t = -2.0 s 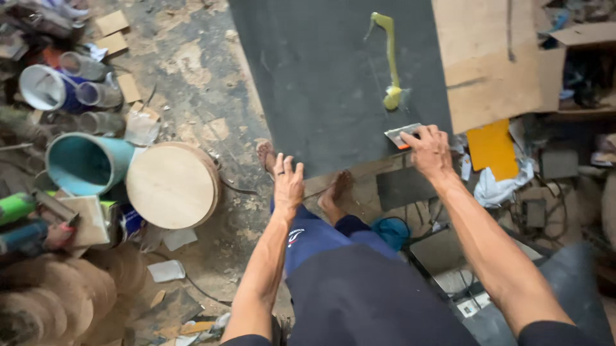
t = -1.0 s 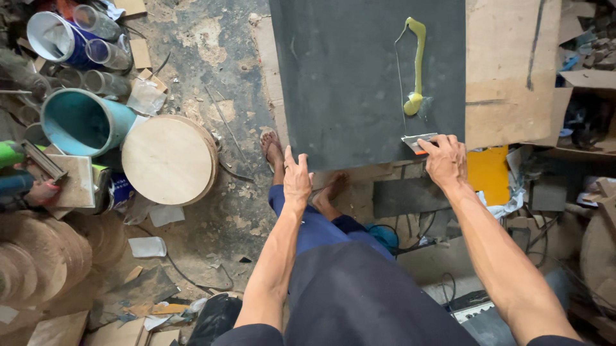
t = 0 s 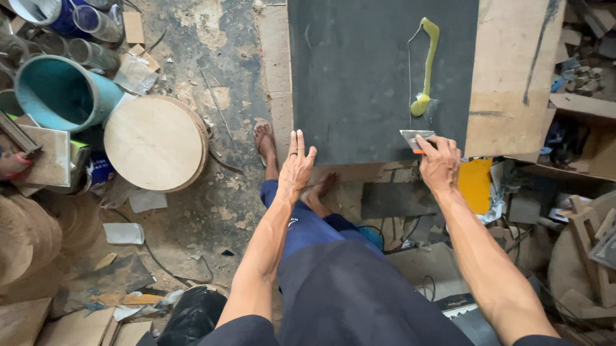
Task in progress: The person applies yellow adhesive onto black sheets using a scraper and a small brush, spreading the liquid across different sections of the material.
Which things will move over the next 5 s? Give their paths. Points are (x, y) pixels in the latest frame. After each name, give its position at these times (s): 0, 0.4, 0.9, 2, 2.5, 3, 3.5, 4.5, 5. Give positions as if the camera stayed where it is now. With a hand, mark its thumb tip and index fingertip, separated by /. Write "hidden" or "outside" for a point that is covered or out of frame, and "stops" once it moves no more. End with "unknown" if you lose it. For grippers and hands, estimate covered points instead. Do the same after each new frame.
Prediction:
metal scraper with orange grip: (417, 140) (414, 145) (414, 146) (413, 146) (413, 146) (416, 144) (420, 105) (421, 95) (424, 111)
left hand: (308, 157)/(310, 148) (317, 163)/(304, 145) (307, 152)/(290, 153) (300, 158)/(294, 161) (300, 158)/(291, 160) (365, 154)/(370, 148) (373, 143)/(369, 146) (370, 145)/(368, 146) (368, 141)/(366, 142)
right hand: (428, 154)/(419, 141) (425, 158)/(414, 145) (425, 159)/(414, 146) (424, 161)/(414, 147) (424, 159)/(414, 146) (426, 156)/(414, 146) (429, 115)/(418, 105) (427, 106)/(422, 96) (432, 119)/(432, 123)

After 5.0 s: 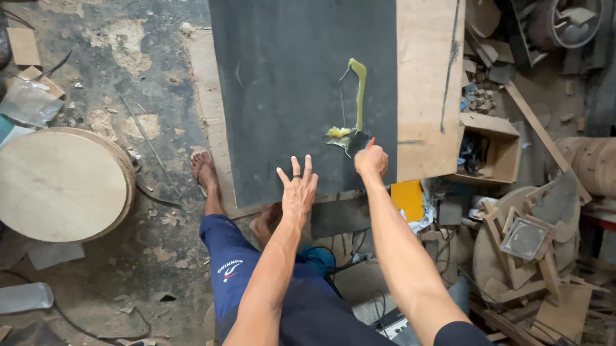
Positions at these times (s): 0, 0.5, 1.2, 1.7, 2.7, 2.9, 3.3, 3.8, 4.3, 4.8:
metal scraper with orange grip: (360, 144) (340, 155) (332, 135) (330, 121) (310, 133) (337, 154) (312, 100) (314, 210) (290, 140) (294, 104)
left hand: (310, 179)/(308, 181) (310, 178)/(307, 179) (293, 195)/(303, 182) (295, 193)/(302, 182) (286, 194)/(291, 186) (283, 197)/(292, 185) (275, 192)/(281, 178) (273, 194)/(282, 178) (271, 195)/(280, 178) (264, 190)/(267, 171)
right hand: (368, 152)/(368, 155) (354, 162)/(344, 160) (336, 143)/(332, 130) (333, 129)/(333, 122) (321, 146)/(314, 131) (337, 168)/(338, 165) (316, 110)/(316, 107) (329, 214)/(322, 215) (299, 154)/(292, 135) (299, 114)/(297, 108)

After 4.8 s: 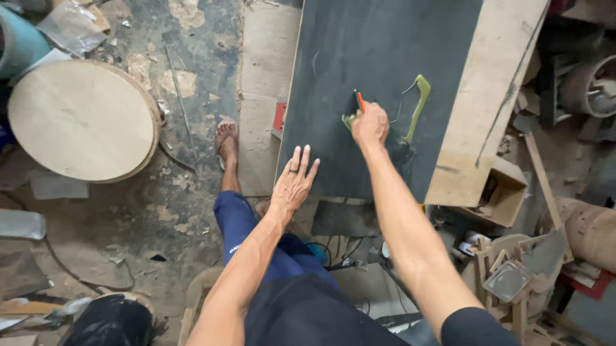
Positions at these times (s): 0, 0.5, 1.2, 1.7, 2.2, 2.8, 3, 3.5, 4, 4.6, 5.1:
metal scraper with orange grip: (356, 103) (330, 202) (355, 147) (342, 105) (307, 221) (333, 122) (354, 134) (319, 127) (278, 224) (338, 131) (296, 150)
left hand: (307, 179)/(316, 161) (302, 195)/(314, 158) (299, 148)/(310, 127) (294, 136)/(310, 101) (305, 110)/(312, 99) (303, 88)/(318, 80) (300, 79)/(316, 73) (303, 73)/(316, 74) (306, 76)/(316, 70) (308, 75)/(313, 72) (299, 78)/(314, 71)
right hand: (359, 114)/(357, 107) (345, 210)/(335, 204) (351, 160)/(353, 159) (354, 119)/(343, 104) (319, 229)/(311, 223) (331, 150)/(334, 129) (346, 143)/(347, 144) (333, 140)/(320, 126) (291, 230)/(279, 222) (340, 140)/(339, 135) (310, 170)/(300, 147)

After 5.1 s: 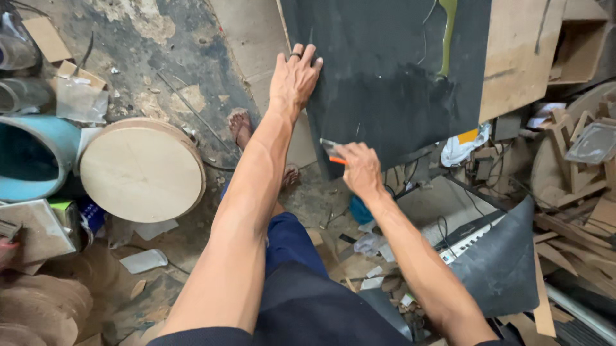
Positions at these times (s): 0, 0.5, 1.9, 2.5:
metal scraper with orange grip: (333, 151) (343, 167) (363, 152) (340, 168)
left hand: (305, 78)/(316, 61) (314, 67)/(316, 61) (325, 118)/(329, 117) (318, 116)/(327, 112)
right hand: (354, 164)/(336, 147) (356, 175)/(343, 162) (370, 153)/(360, 146) (352, 172)/(343, 160)

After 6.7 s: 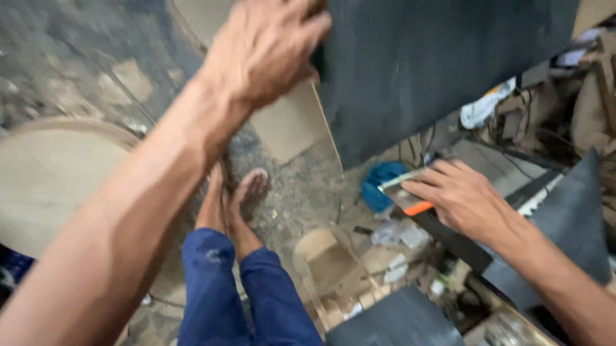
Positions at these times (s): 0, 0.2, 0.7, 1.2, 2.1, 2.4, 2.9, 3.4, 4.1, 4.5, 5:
metal scraper with orange grip: (406, 193) (465, 177) outside outside outside outside outside outside (405, 4) (402, 14) (414, 4)
right hand: (442, 194)/(408, 183) (501, 189)/(455, 165) outside outside outside outside (429, 16)/outside outside (428, 48)/(417, 8) (422, 60)/(415, 25) (438, 50)/(435, 21)

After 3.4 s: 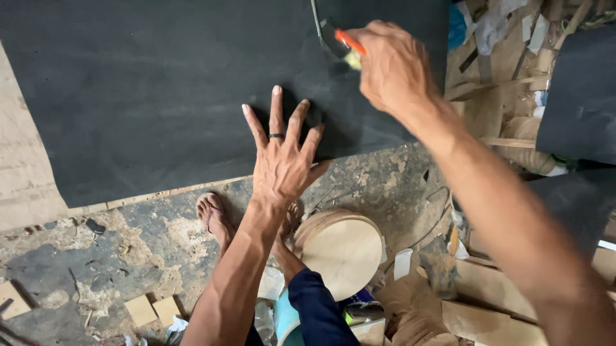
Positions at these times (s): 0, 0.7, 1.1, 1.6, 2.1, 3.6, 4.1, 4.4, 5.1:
metal scraper with orange grip: (342, 40) (367, 94) (367, 91) (371, 89) (375, 99) (458, 163) (410, 111) (353, 93) (385, 26)
left hand: (326, 163)/(317, 127) (329, 168)/(323, 138) (376, 154)/(379, 150) (391, 144)/(393, 145) (357, 158)/(351, 146) (336, 158)/(336, 144) (322, 158)/(328, 143) (324, 155)/(328, 143) (300, 167)/(304, 143)
right hand: (369, 52)/(362, 47) (405, 88)/(373, 86) (406, 89)/(377, 80) (409, 79)/(387, 72) (408, 88)/(378, 88) (459, 164)/(438, 154) (402, 114)/(409, 143) (372, 99)/(358, 86) (390, 44)/(368, 19)

